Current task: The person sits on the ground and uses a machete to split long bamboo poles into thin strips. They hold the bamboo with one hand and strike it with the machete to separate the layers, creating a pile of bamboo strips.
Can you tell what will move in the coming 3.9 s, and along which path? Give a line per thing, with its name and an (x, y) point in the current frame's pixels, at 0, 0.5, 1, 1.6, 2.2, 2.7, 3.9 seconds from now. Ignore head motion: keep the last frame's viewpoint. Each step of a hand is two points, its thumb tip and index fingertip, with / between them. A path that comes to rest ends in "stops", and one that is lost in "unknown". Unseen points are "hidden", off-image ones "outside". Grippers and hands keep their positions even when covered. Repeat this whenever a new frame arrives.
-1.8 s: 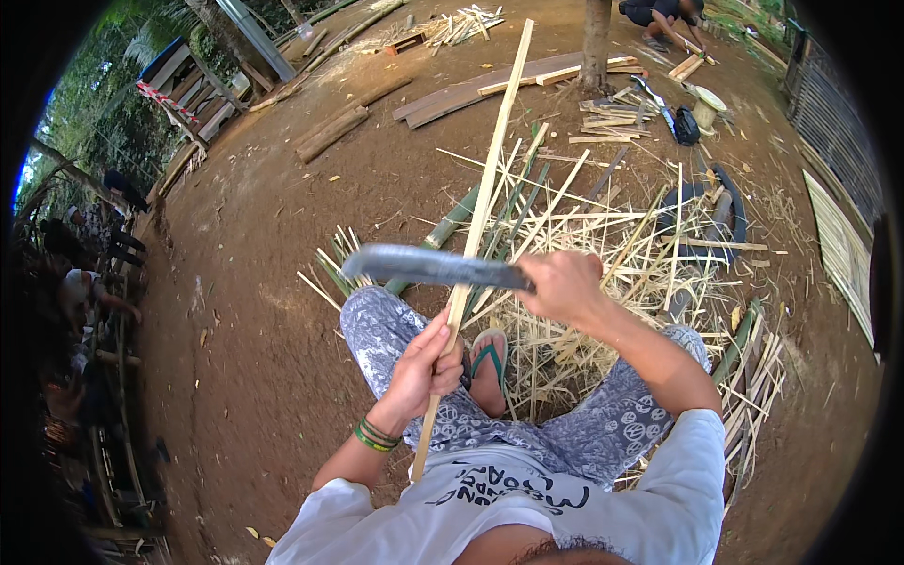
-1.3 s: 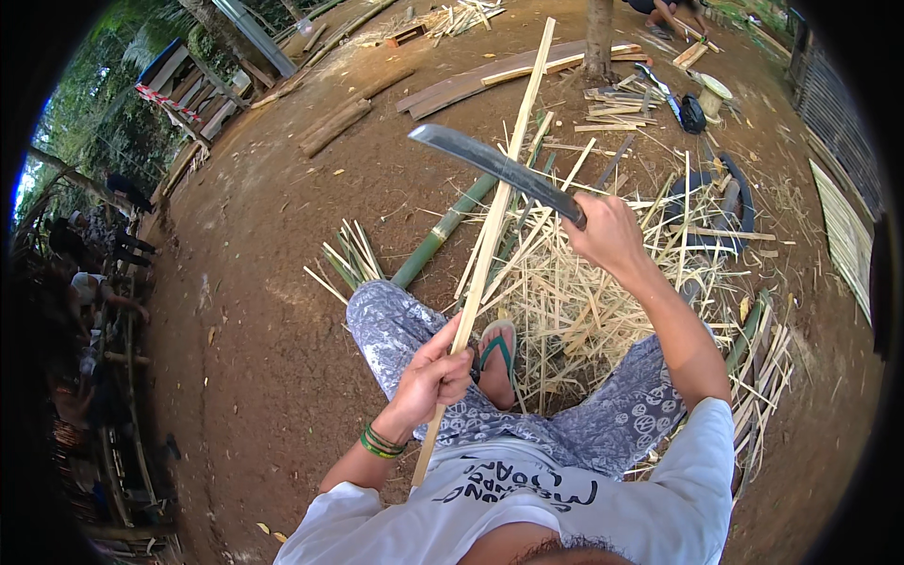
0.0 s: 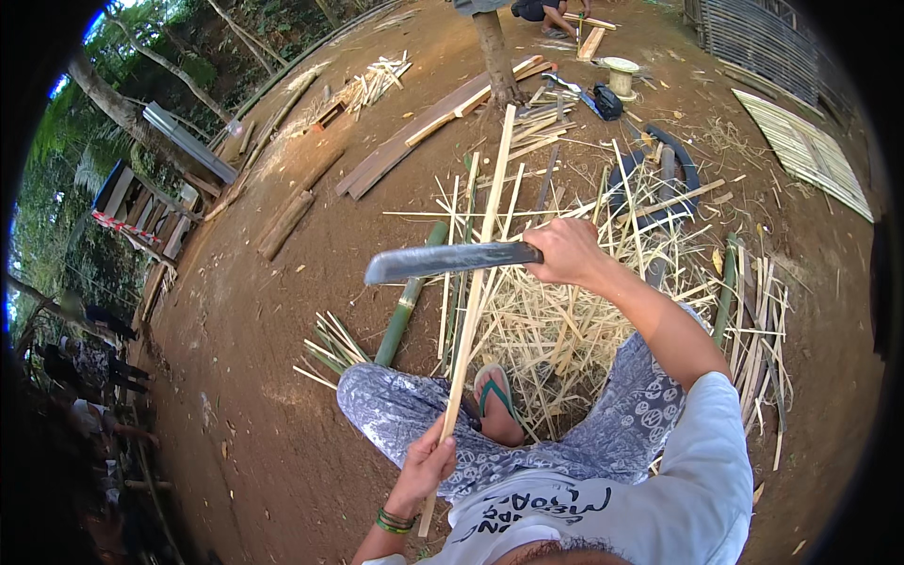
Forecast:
machete: (472, 257) (474, 281) (499, 212) (596, 139) (575, 144) (560, 141) (607, 133)
long flat bamboo strip: (469, 318) (468, 321) (477, 335) (467, 344) (512, 344) (501, 345) (456, 366)
left hand: (453, 440)/(453, 408) (460, 438)/(460, 406) (465, 454)/(469, 426) (447, 470)/(455, 445) (462, 462)/(476, 445) (502, 322)/(521, 314) (450, 378)/(470, 370)
right hand: (536, 251)/(545, 247) (539, 270)/(543, 270) (560, 236)/(562, 237) (599, 180)/(608, 192) (557, 191)/(568, 204) (547, 193)/(555, 210) (614, 164)/(636, 188)

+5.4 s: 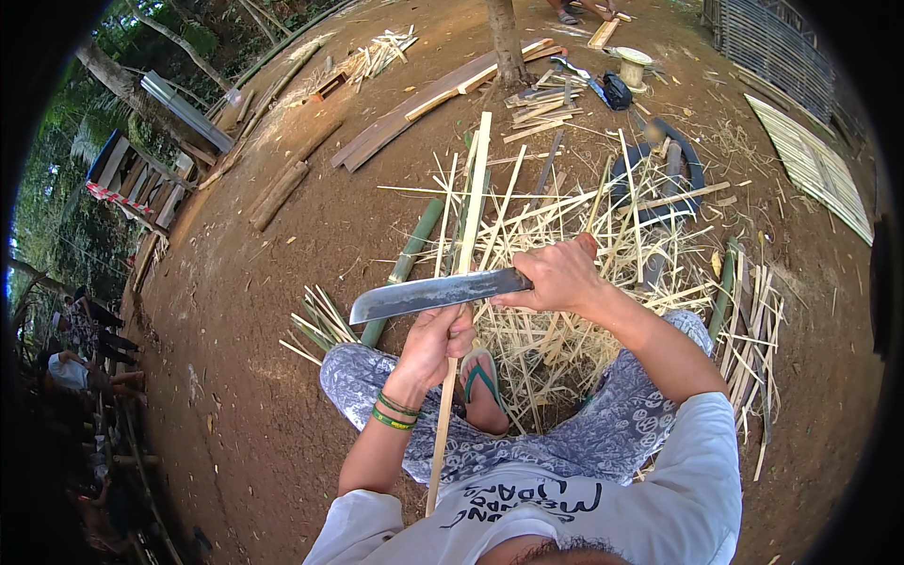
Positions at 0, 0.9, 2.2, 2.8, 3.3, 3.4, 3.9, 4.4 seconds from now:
machete: (463, 288) (451, 277) (458, 278) (593, 121) (468, 280) (473, 275) (596, 115) (557, 137)
long flat bamboo strip: (458, 311) (467, 318) (465, 316) (443, 348) (462, 322) (459, 323) (453, 332) (447, 311)
left hand: (454, 297)/(461, 303) (468, 297)/(474, 310) (467, 311)/(474, 284) (442, 366)/(449, 336) (460, 327)/(466, 297) (457, 337)/(463, 306) (450, 357)/(448, 325) (450, 327)/(439, 293)
right hand: (496, 302)/(534, 276) (484, 298)/(526, 281) (493, 297)/(535, 278) (600, 161)/(619, 188) (504, 299)/(543, 282) (511, 282)/(548, 271) (619, 159)/(616, 203) (588, 186)/(583, 224)

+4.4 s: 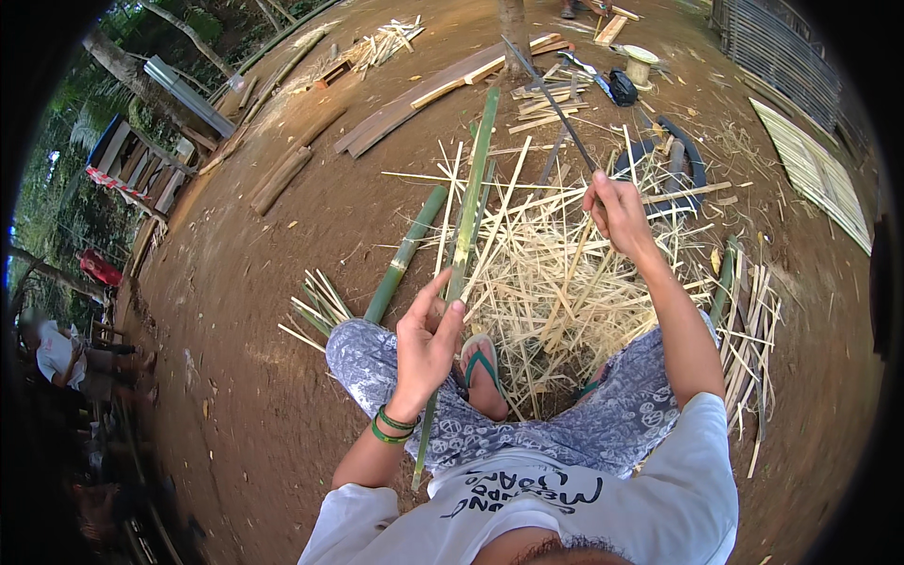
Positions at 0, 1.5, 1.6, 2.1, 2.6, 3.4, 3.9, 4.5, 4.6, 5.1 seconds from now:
machete: (568, 124) (592, 130) (521, 174) (477, 259) (475, 263) (472, 258) (477, 249) (571, 145) (514, 197) (475, 274)
long flat bamboo strip: (455, 290) (448, 315) (458, 311) (483, 310) (478, 317) (474, 318) (476, 318) (450, 339) (460, 327) (476, 320)
left hand: (458, 305)/(448, 271) (444, 309)/(453, 286) (455, 292)/(465, 269) (489, 285)/(499, 268) (488, 288)/(495, 267) (483, 280)/(496, 264) (484, 280)/(490, 253) (454, 328)/(464, 302) (463, 312)/(473, 287) (486, 297)/(498, 287)
right hand: (597, 172)/(591, 210) (618, 161)/(631, 199) (556, 210)/(581, 239) (509, 280)/(539, 276) (506, 279)/(540, 273) (503, 279)/(536, 279) (506, 268)/(539, 260) (594, 180)/(610, 212) (548, 226)/(574, 252) (505, 291)/(546, 278)

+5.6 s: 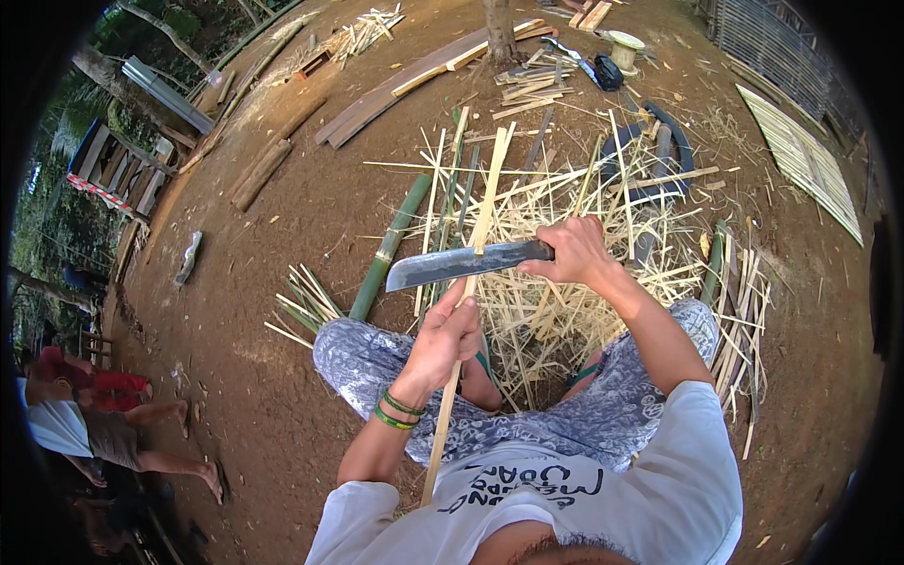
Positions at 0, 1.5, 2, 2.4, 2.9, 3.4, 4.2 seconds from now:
machete: (487, 258) (597, 117) (475, 256) (622, 118) (473, 259) (586, 134) (475, 235)
long flat bamboo strip: (465, 314) (446, 327) (473, 303) (460, 331) (477, 303) (483, 313) (484, 299)
left hand: (472, 302)/(474, 270) (451, 333)/(455, 298) (482, 301)/(482, 265) (462, 365)/(468, 326) (484, 310)/(482, 275) (487, 336)/(484, 296) (490, 274)/(500, 250)
right hand: (518, 271)/(555, 253) (613, 158)/(623, 198) (505, 276)/(544, 263) (625, 148)/(635, 184) (505, 279)/(545, 271) (570, 182)/(557, 198) (511, 262)/(538, 259)

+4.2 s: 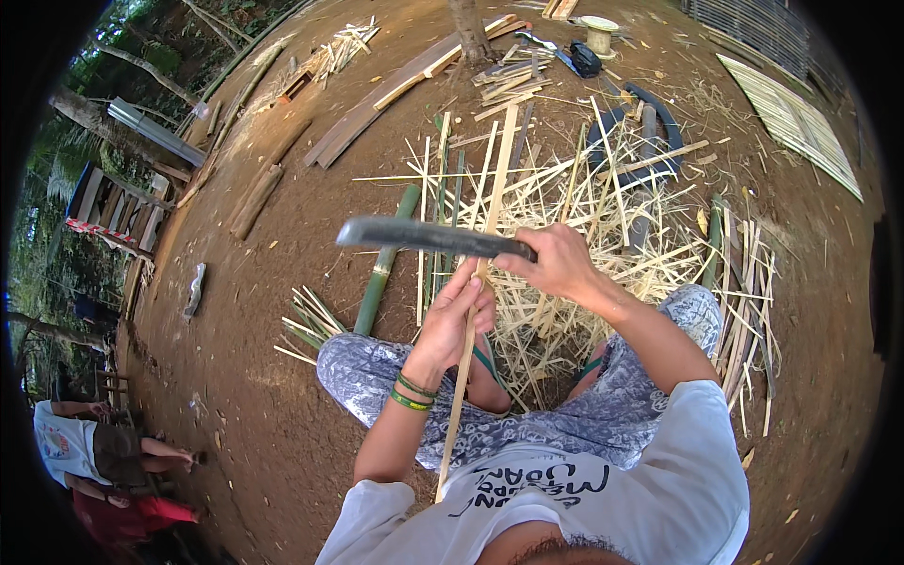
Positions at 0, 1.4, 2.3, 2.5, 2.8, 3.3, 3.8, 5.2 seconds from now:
machete: (458, 242) (448, 275) (583, 104) (484, 190) (445, 273) (447, 261) (465, 222) (453, 238)
long flat bamboo strip: (473, 304) (467, 308) (446, 350) (451, 331) (463, 316) (460, 324) (467, 332) (462, 325)
left hand: (475, 279)/(485, 254) (465, 292)/(476, 282) (445, 361)/(449, 330) (450, 336)/(456, 308) (463, 317)/(472, 295) (451, 286)/(468, 291) (471, 319)/(473, 286) (466, 286)/(470, 257)
right hand: (494, 265)/(525, 258) (482, 297)/(521, 282) (595, 137)/(607, 177) (523, 224)/(542, 244) (483, 292)/(518, 284) (486, 279)/(515, 272) (505, 236)/(535, 242) (483, 263)/(508, 255)

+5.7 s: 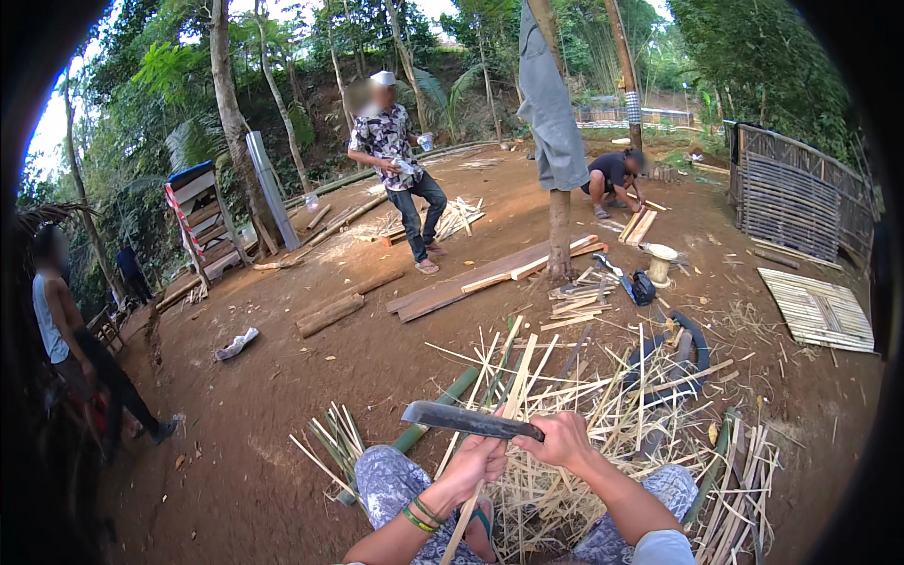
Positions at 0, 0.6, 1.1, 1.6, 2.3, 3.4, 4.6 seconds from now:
machete: (489, 425) (595, 332) (532, 377) (575, 345) (570, 342) (527, 383) (653, 307)
long flat bamboo strip: (489, 455) (497, 464) (517, 450) (520, 465) (512, 460) (510, 457) (485, 490)
left hand: (499, 432)/(507, 413) (507, 444)/(513, 418) (532, 418)/(538, 389) (538, 447)/(543, 416) (521, 435)/(532, 409) (527, 418)/(538, 400) (491, 467)/(506, 447)
right hand: (511, 441)/(537, 440) (608, 367)/(608, 386) (558, 405)/(577, 409) (592, 377)/(602, 390) (593, 378)/(590, 392) (553, 410)/(573, 416) (657, 333)/(653, 367)

